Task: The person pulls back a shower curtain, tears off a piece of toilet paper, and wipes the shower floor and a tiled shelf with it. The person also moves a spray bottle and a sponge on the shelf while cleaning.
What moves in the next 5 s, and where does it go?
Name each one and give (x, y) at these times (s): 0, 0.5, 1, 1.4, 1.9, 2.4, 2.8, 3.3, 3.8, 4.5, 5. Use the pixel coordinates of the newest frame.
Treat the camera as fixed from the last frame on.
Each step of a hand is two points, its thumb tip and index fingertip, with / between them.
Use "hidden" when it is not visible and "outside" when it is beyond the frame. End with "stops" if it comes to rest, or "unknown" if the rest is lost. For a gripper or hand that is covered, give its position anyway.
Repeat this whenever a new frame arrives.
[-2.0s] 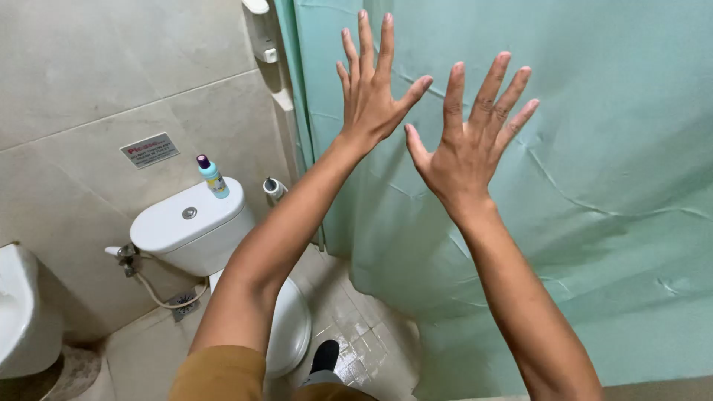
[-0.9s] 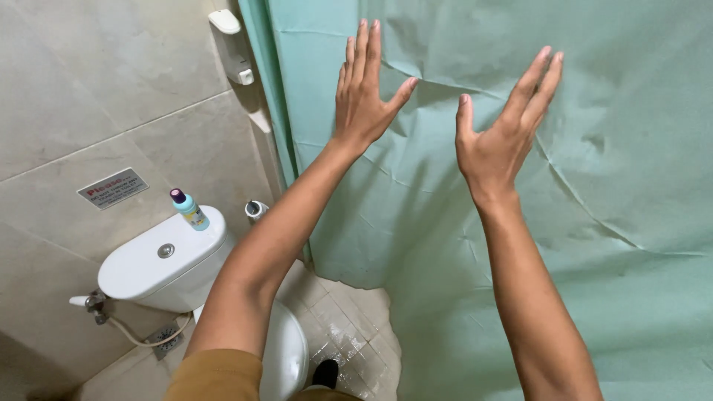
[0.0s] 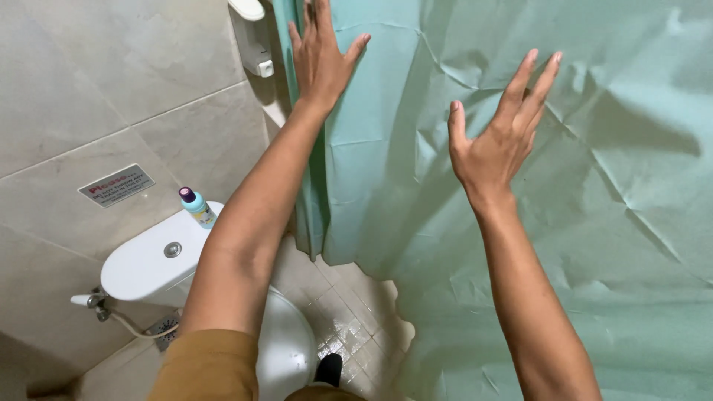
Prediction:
mint green shower curtain: (529, 189) (497, 183) (462, 151) (459, 146) (484, 150) (520, 164) (474, 187) (433, 178) (431, 172) (465, 192) (455, 170)
left hand: (366, 37)/outside (336, 43)/outside (356, 60)/(347, 27) (383, 61)/(369, 17) (436, 62)/(435, 22) (485, 78)/(491, 47) (510, 102)/(516, 71) (446, 111)/(450, 79) (428, 125)/(437, 93) (420, 193)/(427, 160) (381, 209)/(384, 198)
right hand: (459, 115)/(534, 60) (372, 112)/(384, 52) (320, 97)/(372, 44) (339, 87)/(388, 41) (399, 96)/(421, 55) (463, 112)/(476, 77) (484, 154)/(540, 93) (410, 20)/outside (465, 51)/outside (434, 120)/(463, 81) (392, 200)/(429, 167)

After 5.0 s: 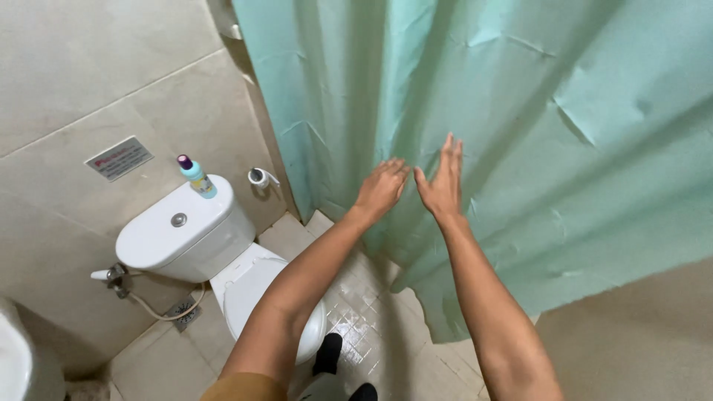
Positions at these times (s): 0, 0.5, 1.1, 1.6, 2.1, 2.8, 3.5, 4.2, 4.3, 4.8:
mint green shower curtain: (479, 134) (500, 145) (539, 132) (525, 134) (543, 126) (589, 152) outside outside outside (657, 178)
left hand: (404, 179)/(406, 168) (334, 133)/(321, 109) (566, 233)/(580, 167) (708, 181)/outside (661, 143)/outside outside outside outside outside outside
right hand: (415, 169)/(453, 132) (415, 205)/(470, 172) (537, 256)/(663, 254) (710, 173)/outside outside outside outside unknown

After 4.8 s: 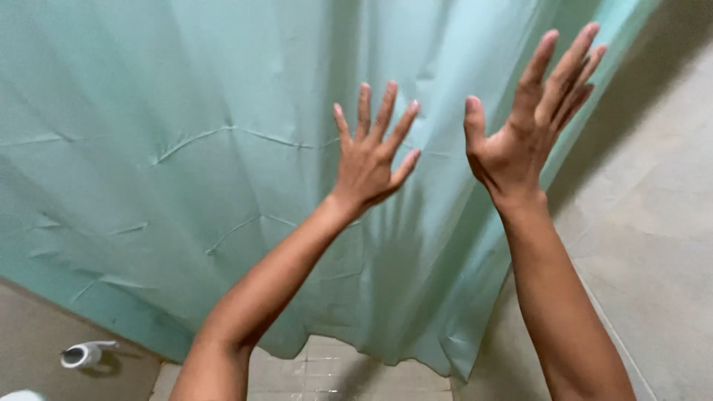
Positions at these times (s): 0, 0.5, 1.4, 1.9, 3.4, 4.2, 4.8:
mint green shower curtain: (301, 167) (291, 188) (263, 206) (254, 207) (280, 197) (272, 210) (254, 226)
left hand: (418, 153)/(417, 103) (351, 136)/(337, 87) (258, 173)/(215, 129) (228, 193)/(187, 156) (298, 191)/(288, 155) (273, 170)/(194, 118) (209, 188)/(115, 141)
right hand: (478, 112)/(549, 53) (374, 128)/(400, 73) (324, 166)/(330, 115) (305, 185)/(313, 138) (284, 139)/(275, 90) (311, 149)/(333, 93) (297, 164)/(317, 111)

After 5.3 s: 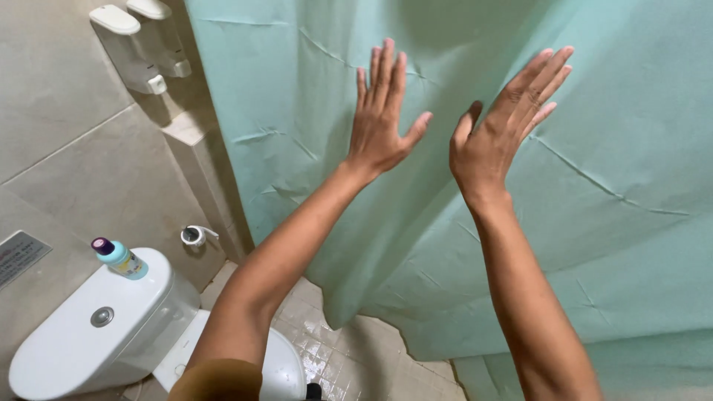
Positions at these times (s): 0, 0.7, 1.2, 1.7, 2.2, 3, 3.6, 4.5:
mint green shower curtain: (468, 184) (515, 181) (532, 183) (477, 180) (466, 169) (457, 166) (469, 161) (537, 192)
left hand: (430, 115)/(398, 52) (548, 194)/(568, 120) (598, 218)/(618, 137) (426, 135)/(389, 70) (401, 102)/(353, 46) (357, 105)/(345, 69) (375, 117)/(379, 77) (494, 161)/(518, 119)
right hand: (476, 119)/(540, 70) (580, 130)/(626, 77) (628, 151)/(698, 94) (447, 136)/(501, 77) (386, 100)/(393, 32) (370, 92)/(335, 56) (396, 88)/(392, 72) (542, 136)/(537, 115)

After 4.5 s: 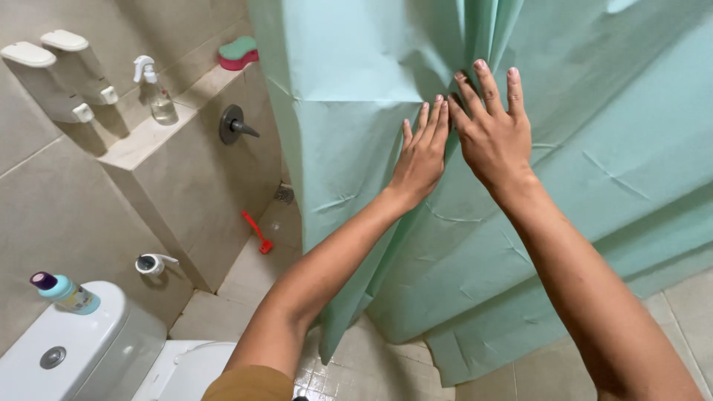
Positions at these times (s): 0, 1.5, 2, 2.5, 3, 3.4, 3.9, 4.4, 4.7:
mint green shower curtain: (474, 167) (568, 169) (568, 165) (563, 157) (587, 147) (588, 158) (605, 165) (623, 177) (604, 177)
left hand: (431, 145)/(442, 102) (596, 188)/(633, 149) (629, 184)/(665, 144) (584, 191)/(603, 156) (529, 163)/(497, 99) (515, 159)/(535, 112) (550, 171)/(585, 123) (589, 184)/(637, 133) (619, 176)/(644, 130)
right hand: (464, 114)/(455, 95) (652, 163)/(659, 144) (677, 162)/(690, 144) (607, 173)/(624, 145) (530, 155)/(566, 95) (556, 119)/(550, 105) (611, 130)/(602, 112) (654, 148)/(656, 122) (648, 150)/(663, 116)

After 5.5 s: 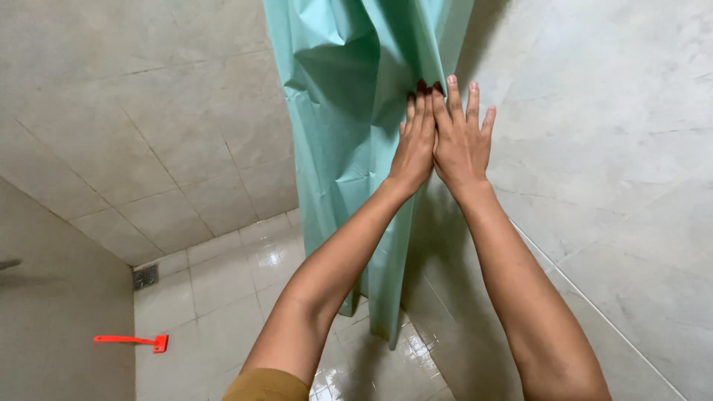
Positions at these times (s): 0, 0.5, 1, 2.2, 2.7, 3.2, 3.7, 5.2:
mint green shower curtain: (368, 139) (377, 125) (365, 127) (363, 126) (374, 107) (406, 96) (425, 107) (371, 201)
left hand: (438, 126)/(431, 88) (471, 117)/(473, 79) (417, 181)/(399, 135) (353, 202)/(308, 164) (366, 145)/(323, 106) (409, 132)/(392, 89) (439, 139)/(439, 93) (298, 356)/(271, 329)
right hand: (437, 121)/(437, 87) (472, 114)/(478, 80) (431, 164)/(425, 124) (297, 189)/(296, 146) (324, 126)/(318, 83) (390, 92)/(396, 70) (439, 94)/(448, 66) (295, 347)/(293, 317)

